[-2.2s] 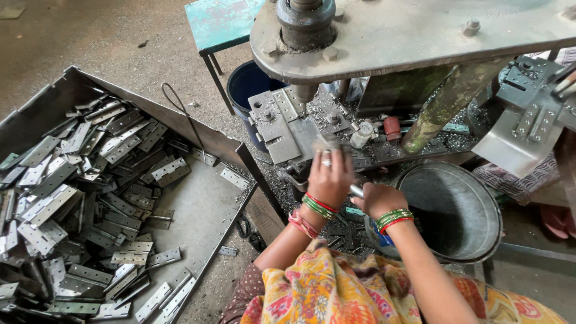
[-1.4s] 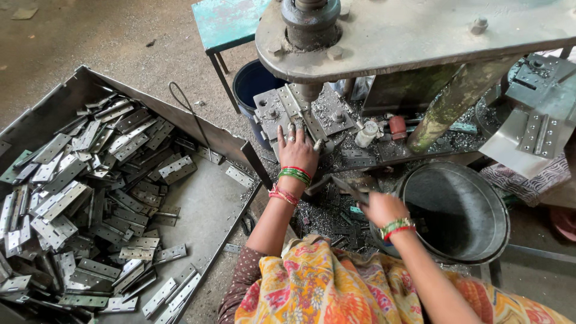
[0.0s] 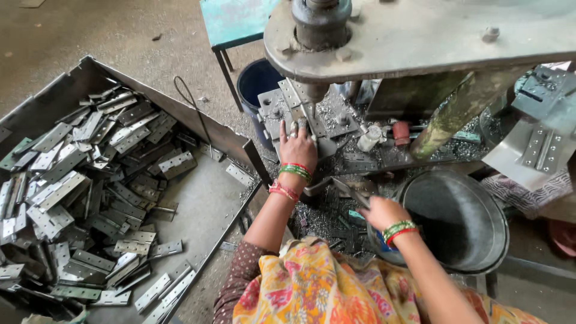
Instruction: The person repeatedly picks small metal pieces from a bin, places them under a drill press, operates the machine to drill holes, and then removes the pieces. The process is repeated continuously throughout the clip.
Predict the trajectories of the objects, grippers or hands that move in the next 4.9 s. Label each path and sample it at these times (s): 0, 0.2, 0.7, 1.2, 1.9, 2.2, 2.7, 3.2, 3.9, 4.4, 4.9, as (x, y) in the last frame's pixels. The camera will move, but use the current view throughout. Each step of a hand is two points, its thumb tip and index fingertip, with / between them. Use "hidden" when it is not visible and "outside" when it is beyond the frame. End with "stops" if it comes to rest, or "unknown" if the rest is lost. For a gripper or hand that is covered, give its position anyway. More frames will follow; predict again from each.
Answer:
steel hinge: (307, 121) (303, 108) (301, 98) (308, 115) (303, 130) (318, 135) (314, 125) (307, 113) (299, 106) stops
left hand: (312, 136)/(308, 138) (308, 127)/(305, 129) (309, 124)/(304, 124) (316, 151)/(318, 143) (320, 146)/(311, 129) (328, 157)/(313, 141) (320, 148)/(313, 140) (314, 138)/(309, 135) (307, 136)/(304, 137) (314, 130)/(309, 135) (306, 146)/(306, 135)
right hand: (357, 205)/(373, 206) (356, 204)/(373, 207) (359, 203)/(372, 204) (360, 202)/(375, 203) (358, 202)/(375, 202) (357, 204)/(374, 204) (358, 213)/(371, 212) (356, 211)/(371, 213) (356, 203)/(371, 203) (358, 203)/(372, 204) (367, 215)/(381, 215)

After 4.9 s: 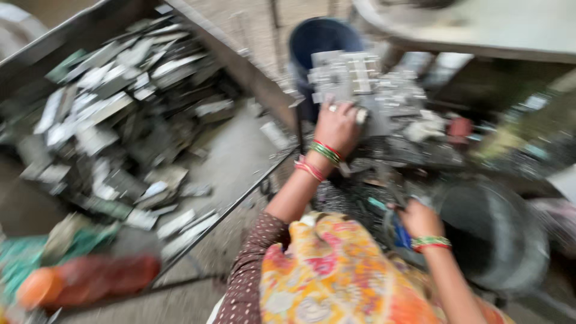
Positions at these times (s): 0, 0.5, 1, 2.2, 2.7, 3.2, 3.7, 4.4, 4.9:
drill press feed lever: (394, 187) (408, 179) (408, 182) (393, 182) (390, 178) (392, 176) (392, 175) (387, 190) (395, 181)
steel hinge: (362, 74) (362, 74) (362, 74) (362, 74) (365, 70) (366, 64) (362, 52) hidden hidden
steel hinge: hidden hidden (190, 145) (365, 106) (364, 106) (363, 96) (361, 83) (358, 71) (372, 126)
left hand: (355, 122)/(358, 110) (192, 175)/(171, 172) (193, 148)/(189, 143) (375, 131)/(363, 118) (372, 131)/(362, 121) (370, 122)/(362, 118) (361, 111)/(359, 108) (364, 103)/(359, 103) (374, 156)/(375, 142)
right hand: (395, 207)/(409, 211) (412, 202)/(434, 207) (408, 200)/(431, 208) (397, 202)/(409, 203) (394, 200)/(406, 205) (396, 199)/(410, 202) (397, 199)/(411, 202) (388, 204)/(402, 207) (397, 197)/(414, 199)

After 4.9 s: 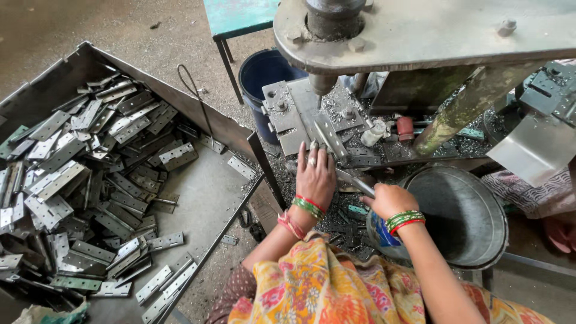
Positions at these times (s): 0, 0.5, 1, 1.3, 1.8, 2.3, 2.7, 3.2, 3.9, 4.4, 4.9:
drill press feed lever: (357, 184) (356, 181) (355, 181) (355, 194) (354, 193) (354, 193) (354, 181) (356, 179) (376, 179) stops
steel hinge: (326, 137) (318, 122) (321, 129) (318, 122) (313, 110) (308, 105) (308, 100) (306, 93) (314, 94) stops
rusty brown hinge: hidden hidden hidden hidden hidden hidden hidden hidden hidden (152, 249) (223, 205)
left hand: (329, 164)/(328, 151) (327, 140)/(326, 131) (335, 147)/(318, 142) (325, 142)/(315, 132) (324, 129)/(313, 124) (317, 123)/(308, 119) (318, 128)/(310, 125) (318, 124)/(311, 124) (201, 197)/(187, 191) (152, 261)/(144, 238) (221, 217)/(222, 204)
right hand: (361, 198)/(377, 196) (360, 199)/(377, 199) (361, 200)/(374, 198) (360, 208)/(374, 209) (359, 207)/(374, 209) (359, 207)/(375, 207) (361, 200)/(375, 201) (364, 200)/(378, 199) (383, 198)/(406, 200) stops

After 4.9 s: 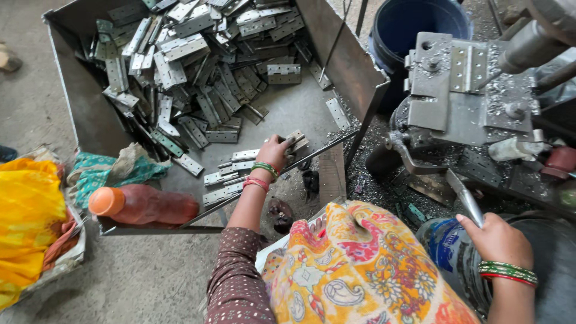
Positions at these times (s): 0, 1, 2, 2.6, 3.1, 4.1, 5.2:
drill press feed lever: (464, 196) (449, 198) (444, 193) (440, 194) (443, 191) (445, 190) (447, 194)
steel hinge: (469, 69) (469, 69) (469, 69) (468, 56) (464, 48) hidden hidden
rusty brown hinge: (290, 144) (452, 125) (454, 112) (454, 97) (455, 83) (458, 78) (460, 127)
bright folded steel hinge: (296, 139) (280, 156) stops
left hand: (284, 154)/(289, 143) (425, 148)/(441, 121) (441, 137)/(434, 123) (441, 121)/(432, 115) (442, 112)/(435, 108) (440, 118)/(432, 116) (459, 151)/(445, 123)
right hand: (462, 217)/(484, 232) (447, 216)/(463, 226) (443, 216)/(454, 222) (436, 214)/(449, 223) (438, 214)/(452, 221) (441, 213)/(457, 221) (445, 217)/(457, 221)

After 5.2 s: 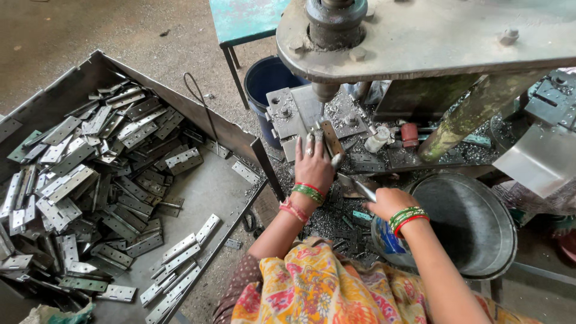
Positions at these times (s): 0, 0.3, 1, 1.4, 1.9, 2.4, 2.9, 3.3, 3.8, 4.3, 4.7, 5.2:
drill press feed lever: (358, 187) (358, 194) (357, 194) (355, 190) (361, 190) (375, 184) (377, 184) (366, 192) (364, 191) (362, 189) (361, 204) (360, 201)
rusty brown hinge: (326, 138) (319, 127) (317, 118) (310, 107) (309, 100) (310, 102) (310, 102) (310, 102) (310, 102) (310, 102) (310, 102) (304, 91)
shiny steel hinge: (179, 247) (179, 247) (179, 247) (179, 247) (179, 247) (179, 247) (189, 243) (199, 204) (314, 141) (325, 138) (324, 133) (317, 119)
left hand: (340, 153)/(321, 137) (331, 145)/(315, 134) (320, 131)/(313, 118) (315, 126)/(309, 123) (320, 126)/(314, 126) (253, 196)/(249, 183) (199, 255)/(197, 239) (204, 212)/(203, 202) (318, 158)/(301, 138) (340, 153)/(322, 142) (333, 149)/(318, 136) (328, 138)/(317, 136)
right hand: (365, 206)/(377, 205) (364, 209)/(378, 210) (361, 207)/(377, 210) (360, 209)/(376, 211) (366, 209)/(381, 211) (380, 202)/(403, 206) (382, 204)/(406, 207) (371, 209)/(390, 212) (371, 209)/(387, 211) (369, 208)/(383, 207) (367, 219)/(380, 221) (366, 216)/(379, 218)

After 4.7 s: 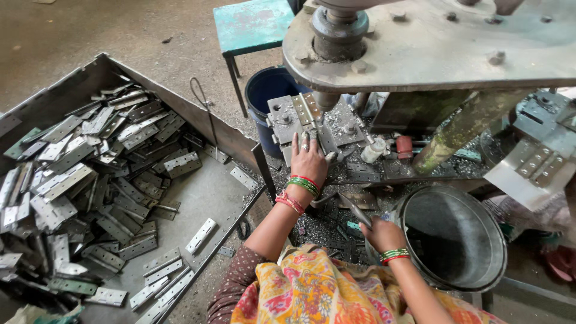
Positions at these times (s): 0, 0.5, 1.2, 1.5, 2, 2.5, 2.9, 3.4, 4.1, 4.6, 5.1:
drill press feed lever: (356, 210) (355, 206) (354, 201) (355, 201) (356, 194) (355, 193) (355, 196) (355, 202) stops
rusty brown hinge: (308, 108) (302, 98) hidden hidden hidden hidden hidden hidden hidden hidden hidden
shiny steel hinge: (320, 138) (314, 125) (306, 111) (305, 107) (328, 150) (316, 138) (316, 139) (319, 136) (318, 132) (317, 119) (312, 115)
left hand: (328, 154)/(315, 142) (324, 144)/(313, 142) (315, 140)/(310, 142) (313, 130)/(310, 128) (329, 178)/(327, 169) (326, 152)/(326, 143) (325, 163)/(309, 147) (322, 156)/(317, 150) (327, 154)/(316, 149) (322, 147)/(316, 144) (318, 140)/(310, 139)
right hand: (361, 225)/(374, 227) (359, 222)/(372, 224) (358, 220)/(372, 222) (359, 220)/(374, 223) (362, 210)/(377, 210) (361, 211)/(377, 211) (361, 213)/(375, 214) (361, 216)/(376, 218) (358, 224)/(371, 226) stops

